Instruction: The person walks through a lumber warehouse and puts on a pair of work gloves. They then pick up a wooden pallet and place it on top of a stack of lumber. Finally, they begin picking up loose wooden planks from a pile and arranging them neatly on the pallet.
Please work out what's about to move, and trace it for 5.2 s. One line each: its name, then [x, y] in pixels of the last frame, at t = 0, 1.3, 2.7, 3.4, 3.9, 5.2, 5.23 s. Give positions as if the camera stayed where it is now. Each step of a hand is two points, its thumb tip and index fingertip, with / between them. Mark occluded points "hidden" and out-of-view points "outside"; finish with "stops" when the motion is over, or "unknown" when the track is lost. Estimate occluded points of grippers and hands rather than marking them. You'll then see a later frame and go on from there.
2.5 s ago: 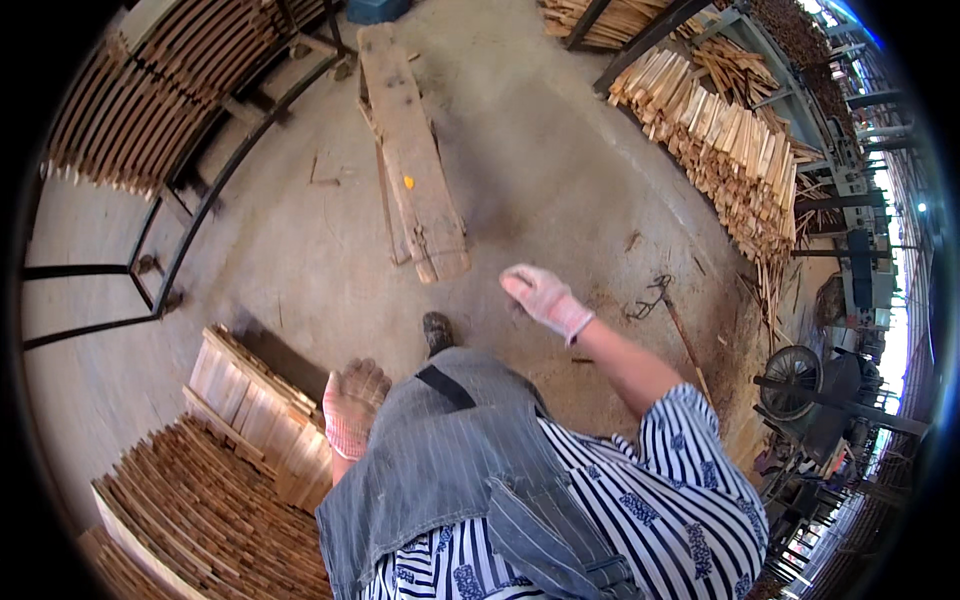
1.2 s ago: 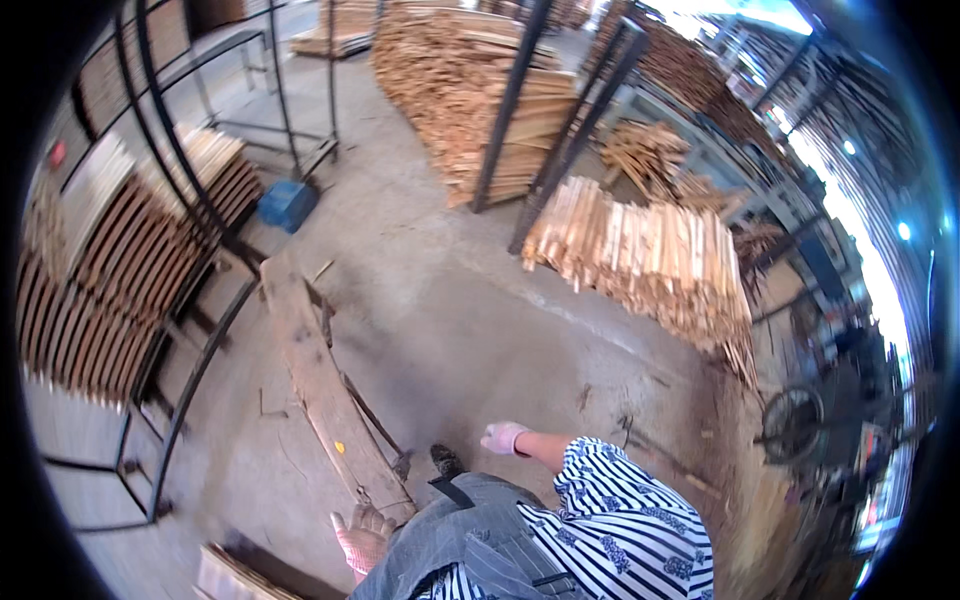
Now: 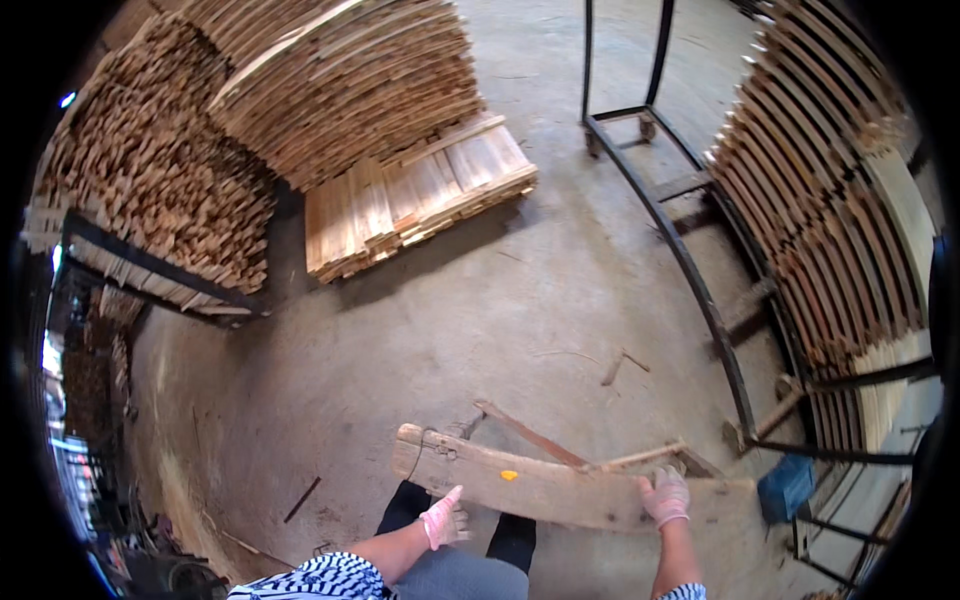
wooden bench with yellow spot: [567, 492] [390, 399] [355, 154] [346, 135] [351, 138] [354, 118] [354, 118]
left hand: [458, 485]/[468, 504] [274, 380]/[303, 368] [260, 200]/[280, 197] [279, 160]/[299, 165] [380, 203]/[381, 228] [316, 243]/[326, 259] [316, 243]/[326, 259]
right hand: [640, 481]/[656, 475] [538, 370]/[579, 389] [396, 101]/[419, 106] [400, 92]/[412, 93] [398, 89]/[405, 84] [382, 143]/[399, 164] [389, 144]/[404, 162]

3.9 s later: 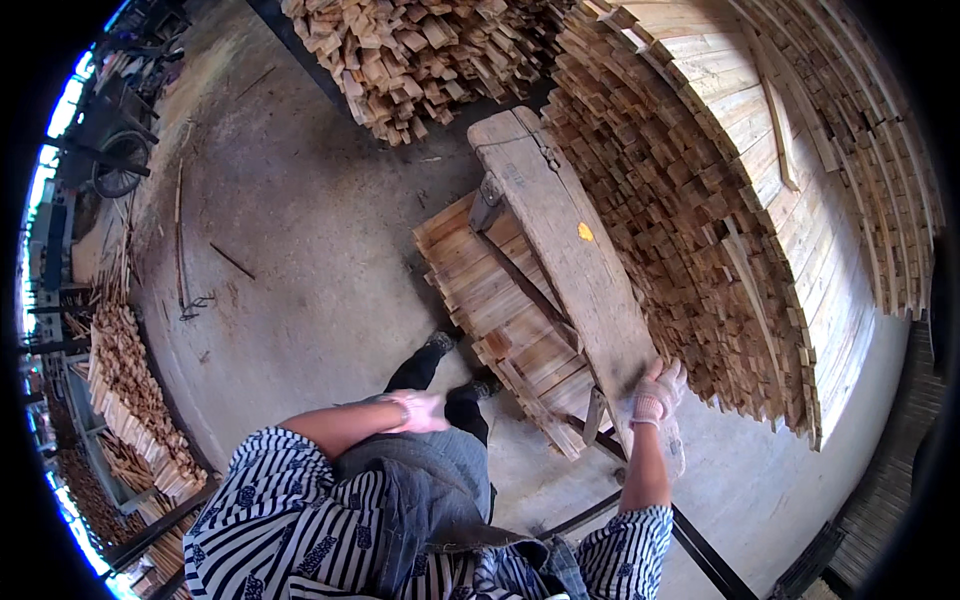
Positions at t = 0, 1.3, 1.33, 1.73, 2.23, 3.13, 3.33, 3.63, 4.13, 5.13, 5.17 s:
wooden bench with yellow spot: [591, 277] [603, 319] stops
left hand: [447, 429]/[437, 403] [381, 361]/[382, 352] [382, 360]/[383, 350] [432, 313]/[426, 301] [367, 255]/[367, 254] [501, 74]/[488, 76] [614, 31]/[600, 32] [603, 38]/[600, 48] [783, 220]/[796, 189] [798, 266]/[809, 226] [797, 271]/[808, 231]
right hand: [656, 363]/[669, 361] [497, 462]/[482, 463] [504, 458]/[492, 460] [760, 325]/[785, 323] [795, 276]/[811, 273] [801, 281]/[817, 277] [805, 279]/[818, 280] [809, 275]/[823, 277] [812, 274]/[822, 278] [834, 289]/[833, 274] [834, 293]/[833, 279]

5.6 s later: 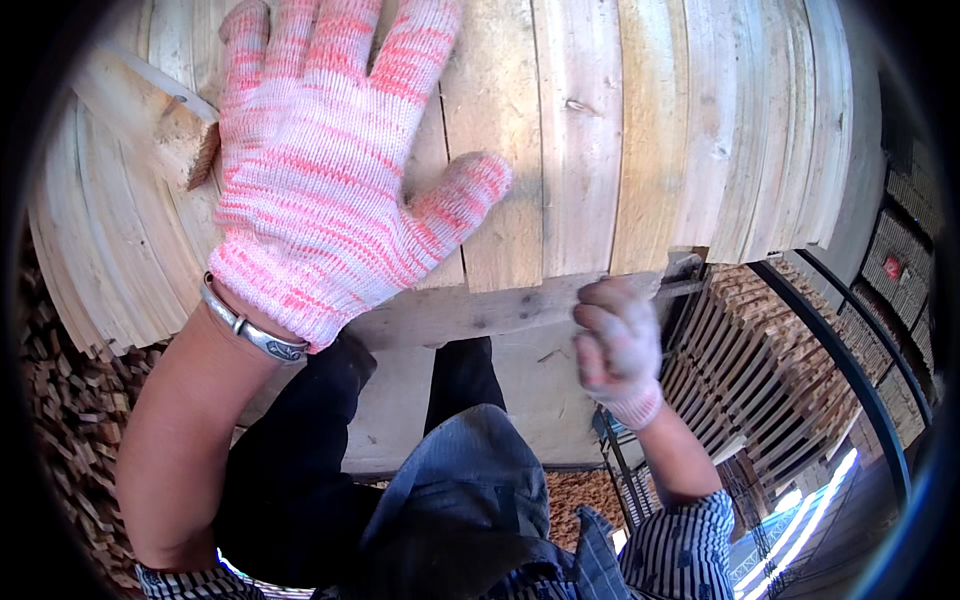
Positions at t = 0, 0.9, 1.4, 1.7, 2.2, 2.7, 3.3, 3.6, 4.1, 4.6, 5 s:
wooden bench with yellow spot: [473, 312] [454, 281] [458, 259] [458, 259] [458, 259] [458, 259] [458, 259] [458, 259] hidden hidden hidden
wide wooden slat: [142, 108] [142, 108] [142, 108] [142, 108] [146, 57] [108, 76] [136, 53] [121, 87] hidden hidden hidden
left hand: [488, 168]/outside [423, 155]/outside [440, 133]/outside [396, 167]/[368, 53] unknown
right hand: [563, 347]/[581, 308] [509, 273]/[514, 229] [468, 394]/[457, 362] [540, 17]/outside [558, 52]/outside [569, 82]/[585, 2] unknown

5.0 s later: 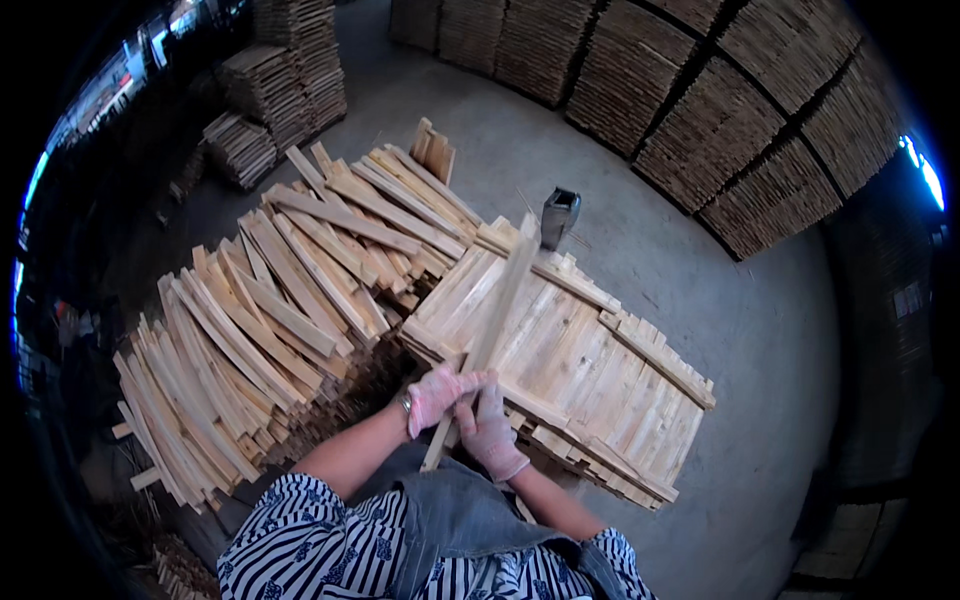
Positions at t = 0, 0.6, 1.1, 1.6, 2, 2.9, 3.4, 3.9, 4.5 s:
wide wooden slat: [489, 330] [451, 315] [462, 280] [463, 273] [465, 276] [458, 278] stops
narrow wooden slat: [498, 330] [461, 302] [472, 273] [473, 268] [477, 276] [461, 283] stops
dark square metal post: [558, 219] [558, 219] [558, 219] [558, 219] [558, 219] [545, 212] [506, 147] [452, 175] [438, 170]
left hand: [486, 378]/[482, 365] [467, 319]/[459, 321] [458, 315]/[449, 299] [447, 301]/[446, 288] [470, 303]/[458, 290] [357, 255]/[330, 231] [367, 272]/[342, 244] unknown
right hand: [458, 407]/[490, 372] [527, 458]/[537, 444] [518, 490]/[532, 486] [526, 454]/[537, 451] [563, 417]/[573, 409] [565, 212]/[568, 174] [500, 107]/[509, 95] [393, 133]/[393, 119] [361, 296]/[361, 290]

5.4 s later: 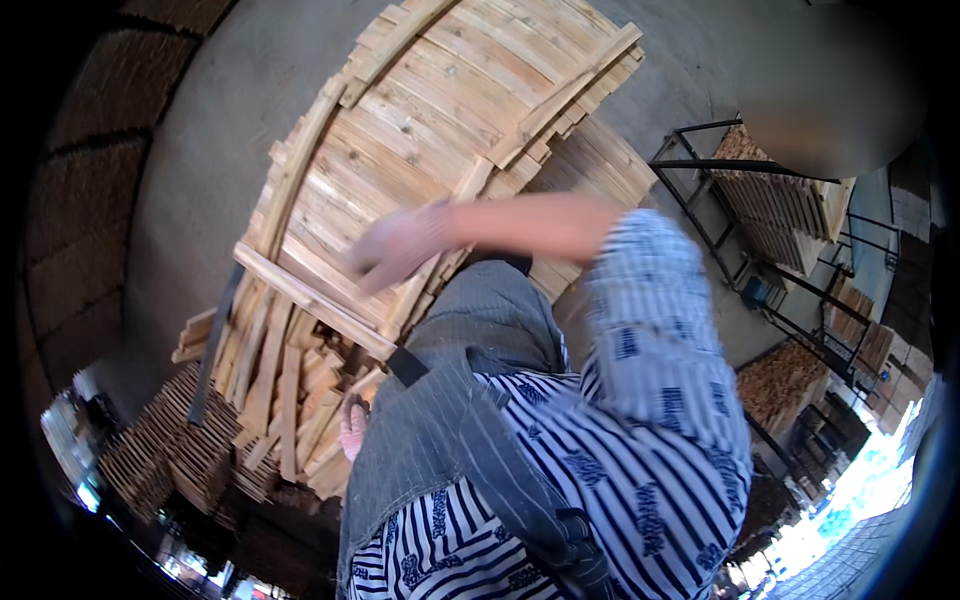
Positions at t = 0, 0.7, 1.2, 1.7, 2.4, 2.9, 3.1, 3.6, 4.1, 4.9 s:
wide wooden slat: [310, 304] [310, 304] [310, 304] [310, 304] [310, 304] [310, 304] [301, 300] [308, 289] [359, 258] [385, 196]
narrow wooden slat: [315, 298] [315, 298] [315, 298] [315, 298] [315, 298] [315, 298] [296, 293] [302, 282] [354, 250] [386, 189]
left hand: [354, 403]/[353, 393] [393, 382]/[392, 371] [424, 365]/[421, 357] [435, 366]/[430, 355] [415, 369]/[420, 354] [408, 345]/[403, 342] [369, 325]/[348, 338] [348, 293]/[330, 306] [372, 260]/[394, 250] [472, 379]/[467, 379]
right hand: [371, 298]/[377, 279] [646, 389]/[639, 376] [697, 333]/[681, 329] [676, 191]/[673, 187] [610, 187]/[599, 172] [670, 174]/[650, 162] [507, 167]/[493, 145] [485, 278]/[475, 259] [336, 245]/[349, 244] [343, 196]/[349, 153]

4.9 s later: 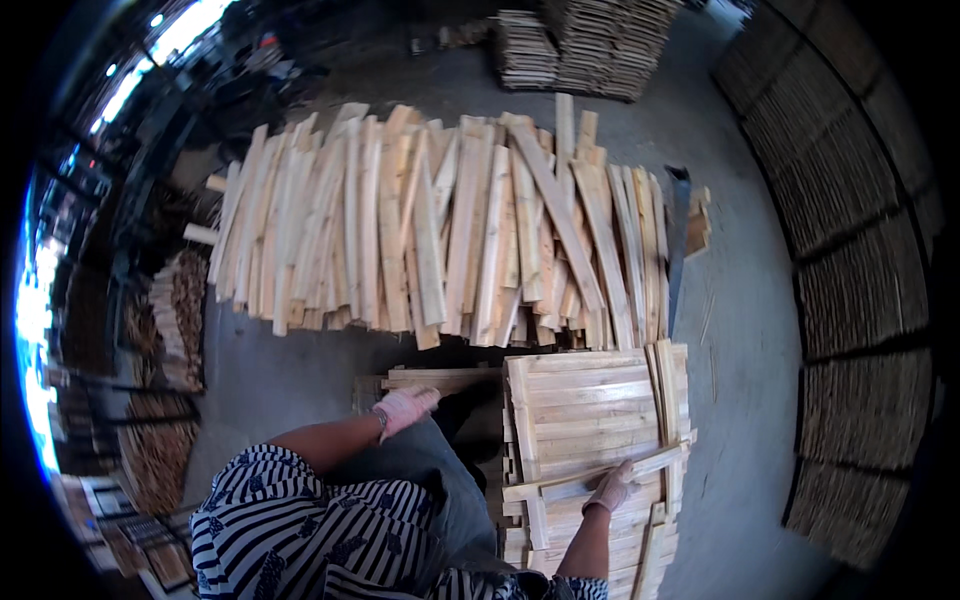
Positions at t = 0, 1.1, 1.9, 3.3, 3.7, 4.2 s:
wide wooden slat: [597, 472] [627, 473] stops
narrow wooden slat: [600, 481] [629, 480] stops
bundle of wooden planks: [413, 225] [410, 214] [423, 207] [504, 252] [717, 339] [669, 414]
left hand: [435, 408]/[436, 394] [402, 235]/[367, 222] [414, 225]/[399, 224] [449, 274]/[466, 263] [604, 427]/[633, 386] [604, 439]/[632, 410]
right hand: [630, 461]/[640, 482] [439, 232]/[469, 229] [433, 229]/[464, 227] [469, 325]/[551, 301] [603, 438]/[687, 457] [600, 437]/[628, 441]

